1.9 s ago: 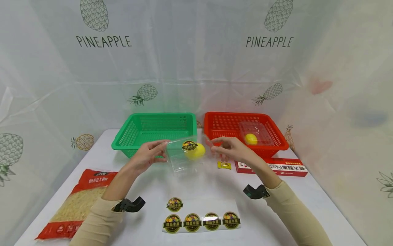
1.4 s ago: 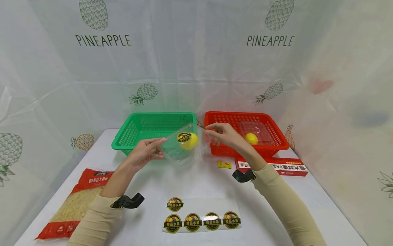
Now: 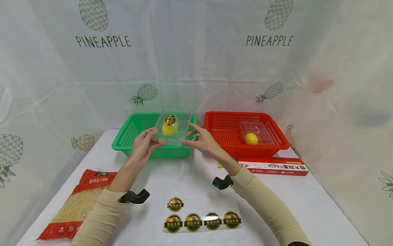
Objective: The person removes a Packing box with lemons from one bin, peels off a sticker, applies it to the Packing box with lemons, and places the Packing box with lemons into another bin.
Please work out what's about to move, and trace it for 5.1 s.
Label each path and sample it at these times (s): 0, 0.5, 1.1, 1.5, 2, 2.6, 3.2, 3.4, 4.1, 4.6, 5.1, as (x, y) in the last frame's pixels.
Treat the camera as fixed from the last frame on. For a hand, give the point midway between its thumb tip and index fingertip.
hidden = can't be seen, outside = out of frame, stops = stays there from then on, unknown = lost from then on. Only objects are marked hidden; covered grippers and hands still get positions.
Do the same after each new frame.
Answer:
left hand: (155, 129) (159, 131) (161, 129) (163, 132) (164, 132) (164, 135) (166, 136) (169, 133) (199, 132) (225, 133) (237, 137)
right hand: (185, 133) (187, 130) (187, 133) (188, 136) (187, 134) (188, 136) (187, 136) (187, 135) (206, 133) (239, 135) (262, 133)

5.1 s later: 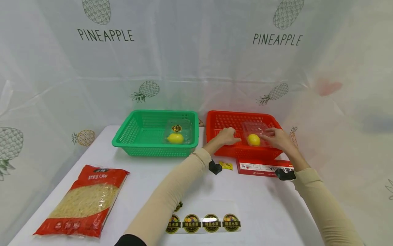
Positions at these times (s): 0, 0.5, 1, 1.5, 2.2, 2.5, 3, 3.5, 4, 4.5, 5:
clear plastic box with lemon: (258, 135) (258, 134) (254, 133) (252, 133) (251, 132) (252, 128) (252, 121) (248, 121) (241, 130) (231, 142) (224, 151)
left hand: (240, 138) (250, 137) (250, 139) (249, 139) (245, 135) (243, 130) (241, 121) (235, 120) (224, 127) (212, 139) (203, 147)
right hand: (265, 134) (269, 137) (265, 138) (265, 137) (264, 133) (266, 129) (267, 120) (266, 114) (263, 113) (251, 124) (243, 137)

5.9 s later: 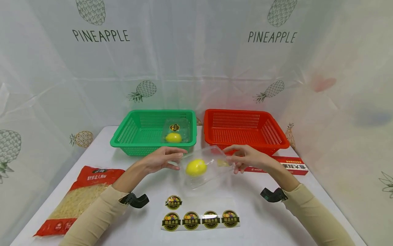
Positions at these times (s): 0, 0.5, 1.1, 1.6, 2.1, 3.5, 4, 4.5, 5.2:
clear plastic box with lemon: (204, 167) (200, 172) (199, 172) (199, 171) (199, 171) (197, 167) stops
left hand: (184, 155) (179, 156) (178, 157) (180, 158) (180, 159) (173, 162) (170, 189) (171, 203) (171, 203)
right hand: (227, 158) (221, 164) (219, 166) (219, 166) (218, 165) (212, 166) (193, 194) (183, 205) (181, 206)

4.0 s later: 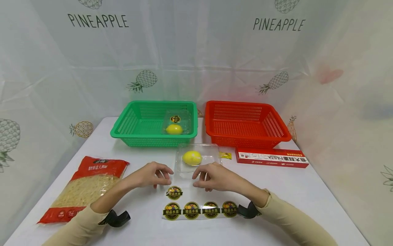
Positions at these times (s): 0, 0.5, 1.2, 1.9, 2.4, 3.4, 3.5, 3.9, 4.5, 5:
round black and gold fruit sticker: (174, 193) (175, 194) (174, 195) (176, 191) (181, 176) (198, 155) stops
left hand: (171, 182) (172, 195) (172, 196) (174, 189) (180, 176) (194, 155) stops
right hand: (195, 187) (184, 198) (182, 198) (180, 198) (187, 180) (204, 156) (204, 155) stops

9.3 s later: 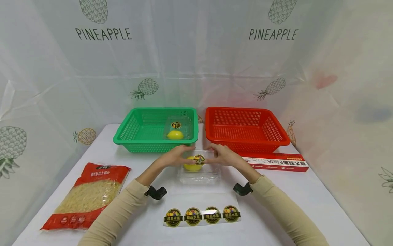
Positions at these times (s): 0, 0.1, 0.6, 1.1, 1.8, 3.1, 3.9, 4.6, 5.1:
clear plastic box with lemon: (200, 167) (200, 167) (200, 167) (200, 167) (200, 167) (196, 169) (189, 150) (179, 135) (169, 127)
round black and gold fruit sticker: (199, 160) (199, 160) (199, 160) (200, 161) (200, 160) (196, 160) (190, 141) (177, 128) (167, 120)
left hand: (195, 156) (195, 156) (195, 155) (196, 154) (196, 153) (177, 156) (168, 143) (158, 135) (150, 129)
right hand: (205, 158) (206, 158) (206, 157) (206, 156) (205, 154) (215, 166) (214, 144) (202, 121) (184, 123)

